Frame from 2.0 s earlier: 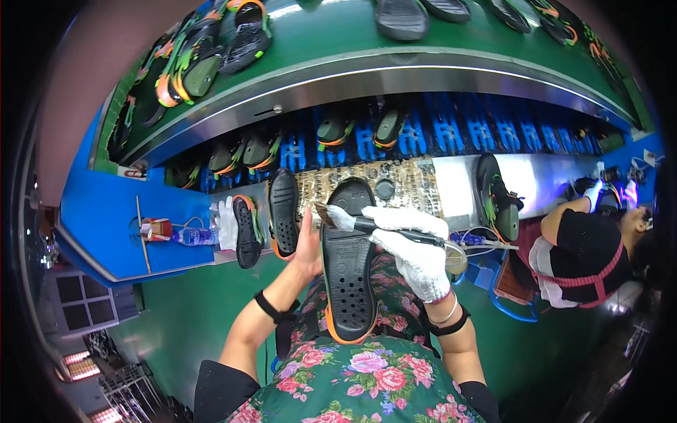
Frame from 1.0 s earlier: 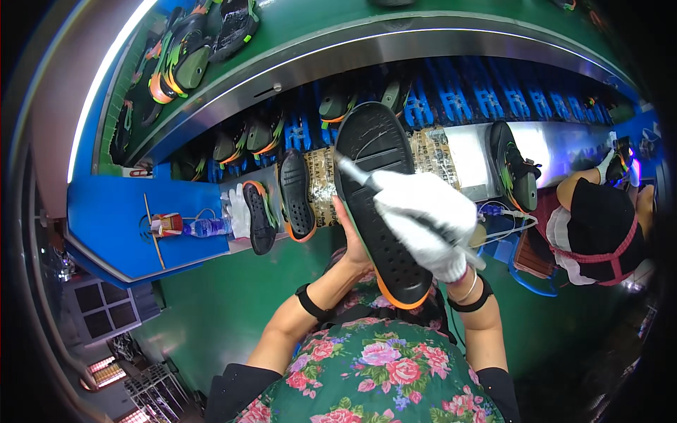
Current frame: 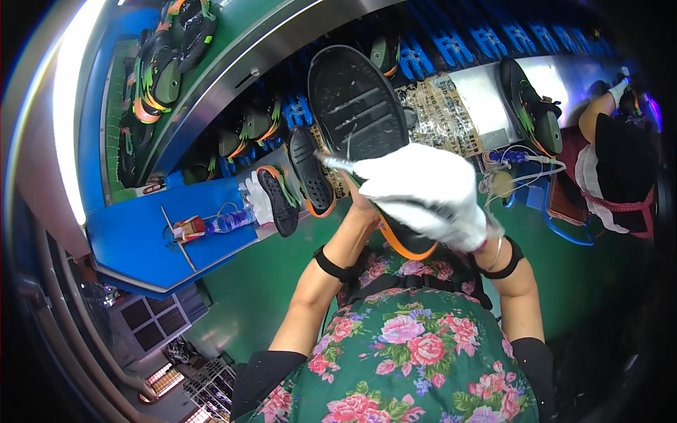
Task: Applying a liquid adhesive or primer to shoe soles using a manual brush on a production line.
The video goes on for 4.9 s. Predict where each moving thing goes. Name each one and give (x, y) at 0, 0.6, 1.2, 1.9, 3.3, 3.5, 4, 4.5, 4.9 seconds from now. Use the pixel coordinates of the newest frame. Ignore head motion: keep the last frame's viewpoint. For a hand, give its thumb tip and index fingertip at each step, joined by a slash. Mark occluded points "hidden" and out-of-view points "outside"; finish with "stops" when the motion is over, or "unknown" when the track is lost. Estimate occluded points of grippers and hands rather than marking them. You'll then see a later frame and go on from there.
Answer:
black shoe sole with orange heel rim: (368, 148) (358, 135) (347, 119) (331, 110) (312, 104) (319, 103) (341, 101) (371, 119) (411, 124)
glue brush with feed tube: (379, 182) (392, 188) (397, 193) (398, 205) (389, 208) (400, 208) (419, 208) (421, 228) (423, 211)
left hand: (330, 152)/(383, 125) (308, 143)/(393, 130) (289, 131)/(384, 114) (265, 136)/(362, 101) (256, 142)/(358, 92) (272, 127)/(361, 95) (293, 105)/(374, 97) (291, 102)/(395, 94) (345, 92)/(416, 101)
right hand: (386, 195)/(371, 179) (390, 206)/(370, 194) (391, 218)/(372, 206) (405, 224)/(392, 208) (394, 233)/(378, 221) (398, 225)/(388, 206) (419, 214)/(413, 207) (417, 238)/(409, 228) (422, 237)/(402, 225)

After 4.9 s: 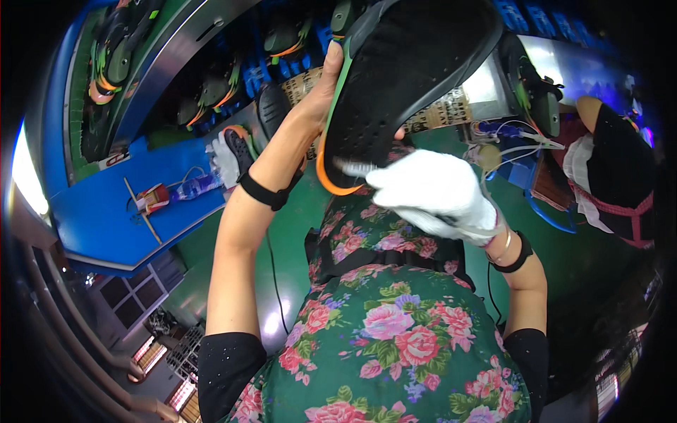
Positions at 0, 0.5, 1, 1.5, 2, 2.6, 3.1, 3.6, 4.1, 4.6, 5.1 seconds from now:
black shoe sole with orange heel rim: (391, 85) (363, 110) (354, 108) (382, 111) (389, 118) (348, 86) (330, 64) (316, 70) (340, 68) (379, 74) (349, 69)
glue brush with feed tube: (400, 185) (435, 153) (428, 171) (442, 115) (432, 93) (399, 126) (383, 165) (398, 167) (376, 207) (381, 180) (392, 172)
left hand: (314, 45)/(399, 61) (333, 100)/(371, 99) (302, 122)/(340, 113) (330, 118)/(397, 103) (338, 126)/(401, 117) (313, 102)/(388, 79) (295, 85)/(386, 57) (271, 81)/(377, 49) (264, 75)/(376, 48) (310, 64)/(366, 64) (290, 76)/(357, 72)
right hand: (398, 214)/(375, 202) (415, 154)/(411, 139) (408, 178)/(406, 160) (430, 140)/(415, 110) (417, 124)/(409, 106) (395, 149)/(386, 126) (379, 193)/(357, 172) (385, 192)/(374, 178) (375, 221)/(358, 213) (381, 209)/(360, 197) (370, 180)/(364, 170)

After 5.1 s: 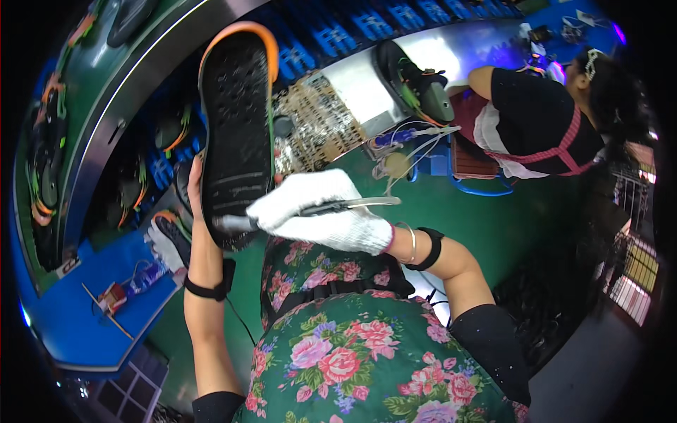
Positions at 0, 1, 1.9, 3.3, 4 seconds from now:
black shoe sole with orange heel rim: (237, 132) (65, 91) stops
glue brush with feed tube: (291, 214) (287, 167) (357, 142) (285, 157) (283, 186)
black shoe sole with orange heel rim: (132, 16) (132, 16) (129, 171) (290, 168) (264, 157)
left hand: (191, 154)/(246, 131) (58, 155)/(87, 102) (77, 218)/(78, 203) (226, 177)/(291, 138) (225, 174)/(266, 132)
right hand: (275, 227)/(266, 221) (273, 179)/(265, 167) (351, 158)/(344, 142) (288, 182)/(257, 160) (284, 202)/(269, 189)

